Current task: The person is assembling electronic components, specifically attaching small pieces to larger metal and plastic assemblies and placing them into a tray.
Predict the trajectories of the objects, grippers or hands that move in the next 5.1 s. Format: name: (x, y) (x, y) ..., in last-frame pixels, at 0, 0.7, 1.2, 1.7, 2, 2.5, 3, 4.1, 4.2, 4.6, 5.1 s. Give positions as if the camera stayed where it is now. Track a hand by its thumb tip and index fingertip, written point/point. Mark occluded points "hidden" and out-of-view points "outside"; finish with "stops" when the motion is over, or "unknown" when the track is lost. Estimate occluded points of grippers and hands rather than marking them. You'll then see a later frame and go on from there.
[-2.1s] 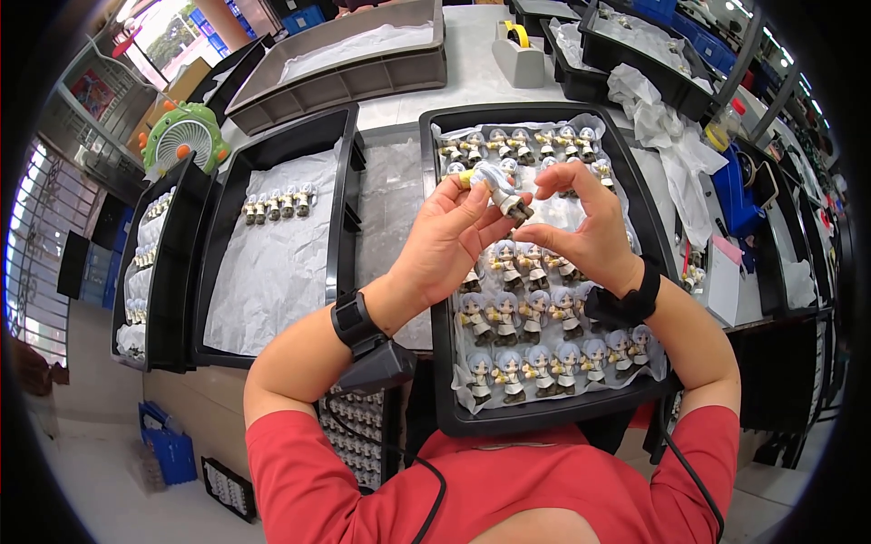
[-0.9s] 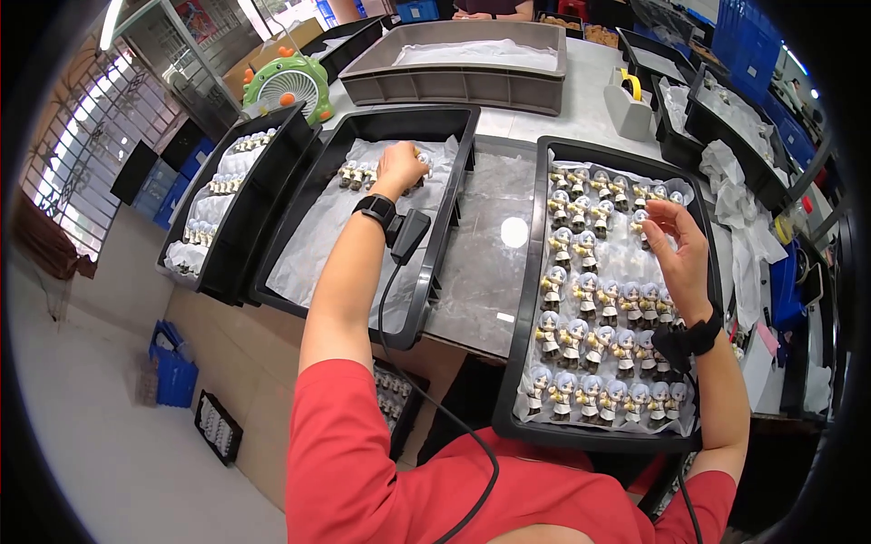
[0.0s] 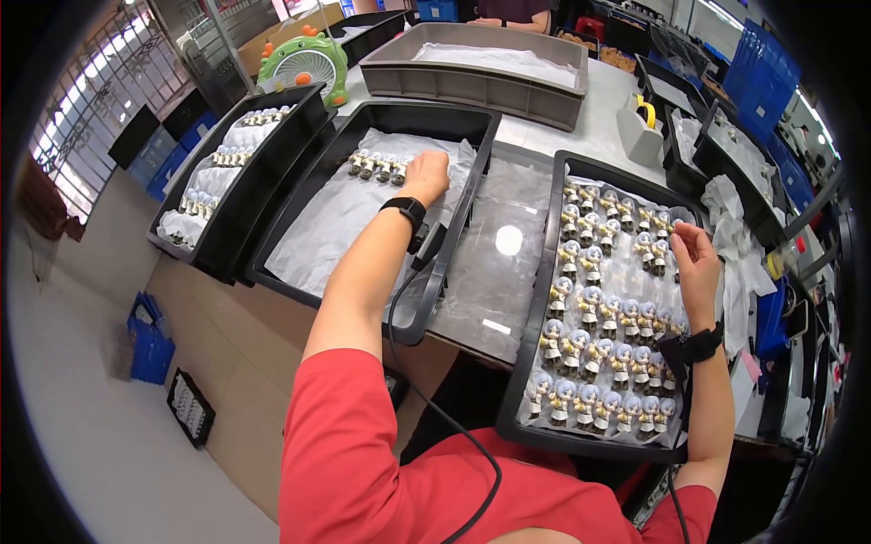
white-haired figurine: (659, 256) (658, 255) (641, 246) (621, 270) (621, 268) (615, 274) (622, 278) (621, 261) (617, 255) (616, 247) (484, 69)
left hand: (441, 176)/(438, 168) (582, 139)/(589, 138) (633, 247)/(638, 223) (626, 273)/(630, 243) (622, 262)/(631, 244) (623, 265)/(623, 249) (617, 257)/(624, 250) (615, 247)/(628, 246) (614, 239)/(619, 235) (613, 237)/(610, 227) (494, 73)/(479, 63)
right hand: (676, 237)/(676, 227) (663, 274)/(660, 234) (636, 284)/(669, 208) (616, 308)/(641, 241) (617, 303)/(645, 238) (612, 305)/(642, 242) (611, 307)/(656, 235) (614, 307)/(649, 259) (623, 298)/(652, 263) (628, 290)/(643, 274) (658, 266)/(666, 248)

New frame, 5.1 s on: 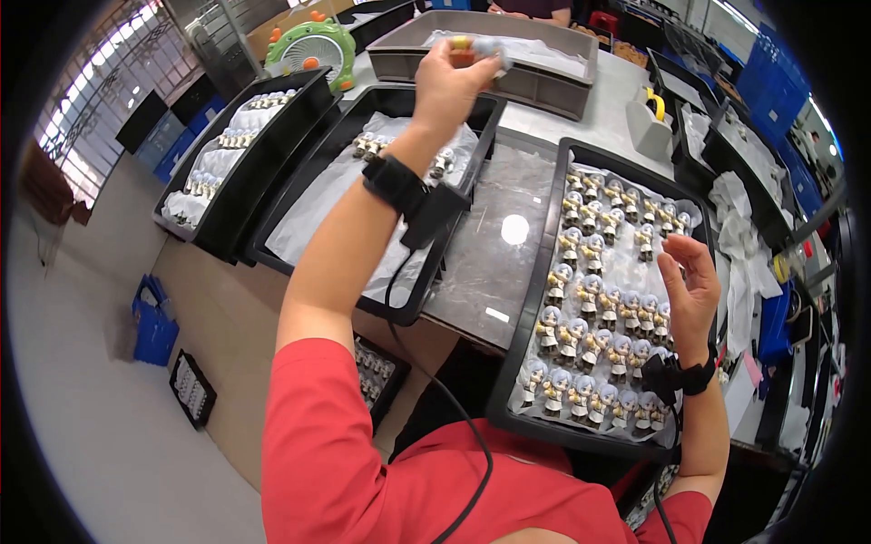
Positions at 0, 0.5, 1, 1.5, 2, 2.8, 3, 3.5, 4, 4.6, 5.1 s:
white-haired figurine: (489, 54) (474, 151) (475, 155) hidden hidden hidden hidden hidden hidden hidden hidden
left hand: (499, 59)/(484, 49) (471, 163)/(463, 152) (470, 172)/(477, 147) (471, 91)/(473, 78) (618, 312)/(617, 290) (584, 236)/(596, 242) (581, 234)/(595, 243) (577, 234)/(591, 245) (579, 236)/(590, 246) (584, 244)/(596, 250) (592, 231)/(599, 223)
right hand: (662, 259)/(670, 240) (664, 252)/(667, 238) (666, 257)/(667, 245) (639, 283)/(642, 268) (608, 304)/(607, 274) (604, 275)/(613, 238) (598, 271)/(607, 235) (589, 269)/(598, 233) (593, 272)/(601, 240) (584, 309)/(599, 240) (589, 295)/(608, 233)

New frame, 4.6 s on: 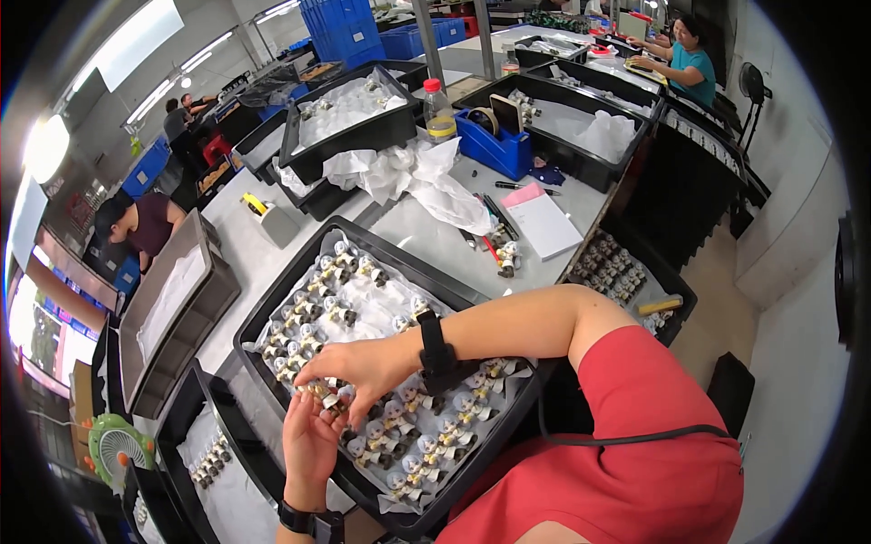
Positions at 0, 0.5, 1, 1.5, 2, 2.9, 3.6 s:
white-haired figurine: (324, 396) (315, 392) (324, 390) (320, 376) (322, 371) (314, 382) (313, 377)
left hand: (302, 400)/(314, 387) (285, 400)/(288, 380) (318, 518)/(276, 506) outside/(257, 542) unknown
right hand: (355, 426)/(301, 388) (346, 414)/(295, 381) (345, 408)/(293, 370) (345, 392)/(298, 354) (348, 390)/(297, 354) (344, 391)/(286, 367) (340, 393)/(296, 357)

